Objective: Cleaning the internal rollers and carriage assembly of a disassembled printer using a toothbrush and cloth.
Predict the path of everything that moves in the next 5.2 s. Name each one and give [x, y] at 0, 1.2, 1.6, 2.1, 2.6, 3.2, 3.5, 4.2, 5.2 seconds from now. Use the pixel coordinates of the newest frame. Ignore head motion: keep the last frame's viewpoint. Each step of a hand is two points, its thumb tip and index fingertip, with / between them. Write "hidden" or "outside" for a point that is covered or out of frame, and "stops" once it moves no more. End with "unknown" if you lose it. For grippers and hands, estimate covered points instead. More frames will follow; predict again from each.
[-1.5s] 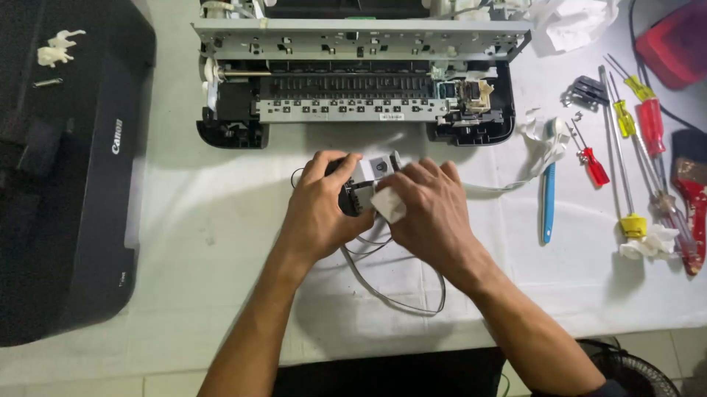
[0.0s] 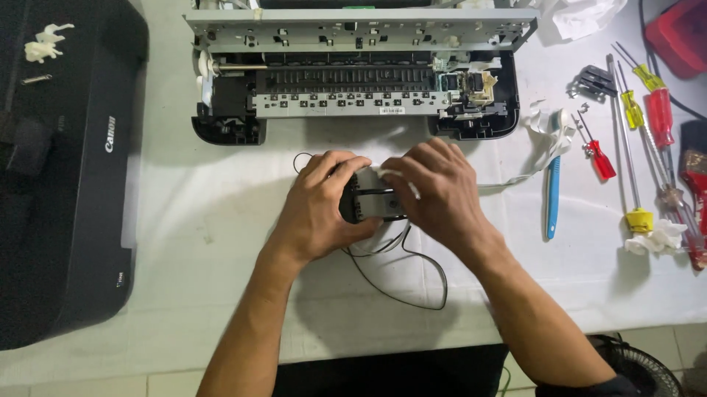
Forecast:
crumpled white cleaning tissue: [387, 174] [382, 174] [378, 176] [382, 198] [460, 152] [405, 181] [399, 178] [645, 116] [563, 60]
left hand: [376, 222]/[369, 162] [382, 225]/[371, 168] [375, 225]/[369, 169] [384, 224]/[369, 170] [378, 221]/[367, 170] [384, 223]/[368, 169] [390, 217]/[364, 169] [385, 223]/[369, 162] [336, 171]/[332, 182]
right hand: [388, 173]/[387, 167] [391, 169]/[397, 180] [392, 176]/[386, 175] [385, 197]/[387, 200] [441, 144]/[441, 139] [401, 179]/[403, 176] [401, 183]/[405, 181] [642, 113]/[652, 107] [554, 64]/[563, 47]

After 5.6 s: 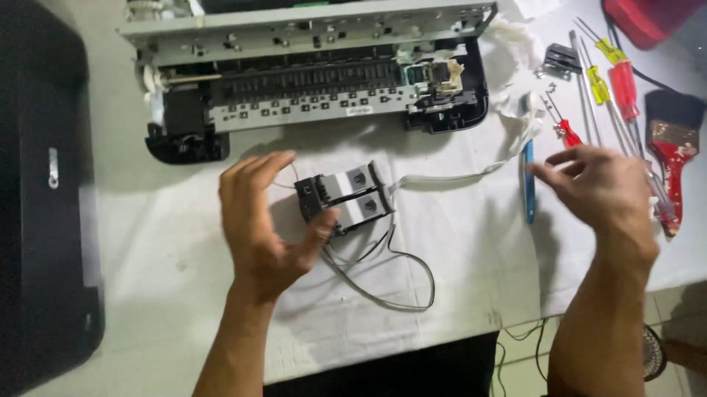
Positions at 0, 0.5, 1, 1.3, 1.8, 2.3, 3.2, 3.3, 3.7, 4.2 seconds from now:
black and gray printer carriage with ribbon cable: [344, 201] [344, 196] [338, 195] [337, 196] [332, 192] [338, 193] [344, 192] stops
blue and white toothbrush: [529, 160] [614, 188] [461, 185] [361, 170] [371, 175] [377, 178] [395, 152] [396, 160] [395, 158] [405, 162]
left hand: [331, 216]/[291, 160] [352, 215]/[312, 170] [355, 229]/[303, 170] [351, 215]/[293, 160] [353, 209]/[276, 151] [357, 218]/[293, 151] [353, 212]/[315, 168] [353, 218]/[312, 164] [353, 217]/[313, 162] [365, 209]/[314, 170]
right hand: [529, 166]/[548, 163] [611, 211]/[626, 195] [473, 199]/[472, 166] [379, 170]/[371, 163] [396, 174]/[356, 168] [411, 163]/[362, 180] [408, 142]/[371, 160] [403, 149]/[369, 172] [410, 149]/[371, 169] [381, 168]/[368, 166]

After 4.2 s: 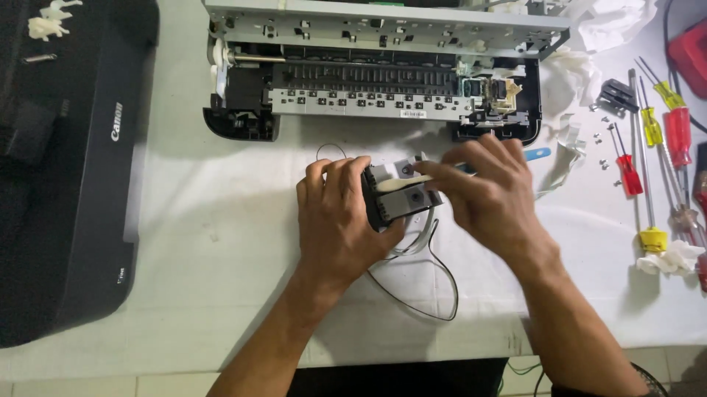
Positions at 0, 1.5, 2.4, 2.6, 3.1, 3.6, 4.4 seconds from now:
black and gray printer carriage with ribbon cable: [399, 191] [413, 196] [415, 197] [412, 199] [414, 196] [416, 199] [408, 177]
blue and white toothbrush: [462, 170] [491, 195] [485, 202] [475, 175] [502, 209] [531, 175] [567, 220]
left hand: [413, 209]/[368, 164] [436, 214]/[380, 178] [421, 220]/[381, 178] [413, 224]/[371, 164] [416, 228]/[358, 144] [418, 225]/[372, 155] [421, 212]/[367, 145]
right hand: [431, 173]/[418, 168] [475, 186]/[446, 196] [464, 193]/[436, 195] [457, 163]/[431, 159] [471, 206]/[444, 218] [504, 168]/[494, 163] [543, 224]/[524, 211]

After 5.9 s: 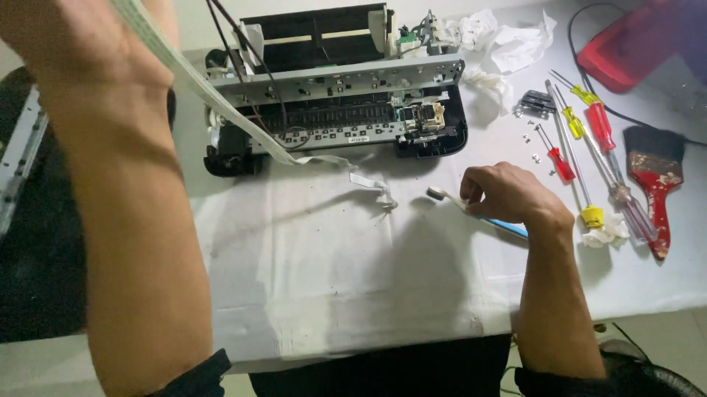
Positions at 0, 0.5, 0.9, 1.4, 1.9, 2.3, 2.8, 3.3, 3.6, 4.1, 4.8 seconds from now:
black and gray printer carriage with ribbon cable: hidden hidden [325, 2] [432, 84] [496, 83] [469, 105] [415, 170] [405, 186] [420, 134] [247, 81] outside
right hand: [469, 211]/[471, 200] [382, 61]/outside unknown

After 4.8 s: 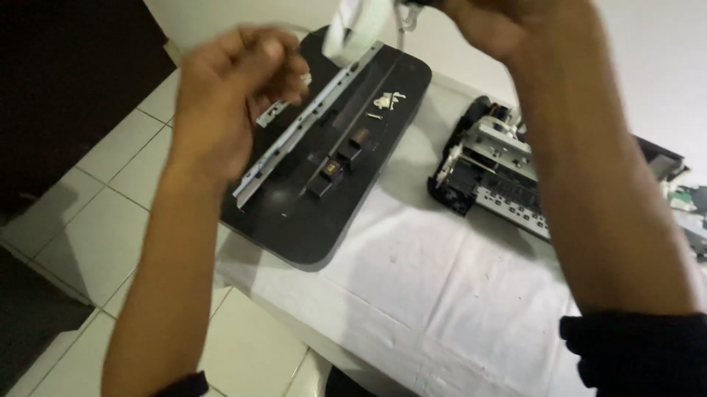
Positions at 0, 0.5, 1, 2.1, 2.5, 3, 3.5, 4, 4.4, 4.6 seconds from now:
black and gray printer carriage with ribbon cable: [418, 6] [334, 31] [330, 56] [338, 66] stops
open printer chassis with rollers: [536, 171] [536, 171] [536, 171] [536, 171] [536, 171] [536, 171] [536, 171] [618, 205] [629, 195] [627, 194]
left hand: [284, 54]/[296, 52] [261, 60]/[272, 54] [281, 104]/[278, 93] [308, 144]/[279, 103] [306, 148]/[271, 94] [553, 236]/[535, 241] [464, 156]/[442, 135] [452, 175]/[444, 160] [454, 178]/[445, 160] [453, 181]/[443, 163]
right hand: outside [324, 40]/outside [315, 67]/[352, 29] [327, 105]/[353, 46] [428, 124]/[458, 73] [567, 268]/[568, 255] [691, 314]/[691, 317] [659, 300]/[658, 305] [675, 311]/[673, 318] [676, 316]/[675, 325]

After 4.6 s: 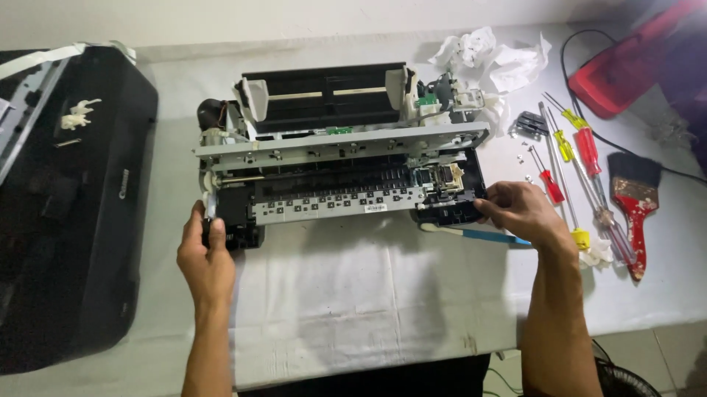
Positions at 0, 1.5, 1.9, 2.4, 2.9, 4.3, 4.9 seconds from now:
blue and white toothbrush: [475, 234] [409, 238] [351, 213] [327, 213] [383, 206] [342, 185] [402, 179]
open printer chassis with rollers: [342, 158] [322, 158] stops
left hand: [216, 221]/[199, 204] [193, 178]/[188, 154] [190, 177]/[187, 153] [187, 172]/[186, 155] [179, 176]/[189, 156] stops
right hand: [476, 205]/[483, 209] [416, 261]/[397, 237] [339, 218]/[326, 208] [315, 214]/[293, 222] [360, 213]/[342, 201] [351, 190]/[311, 190] [401, 180]/[364, 175]

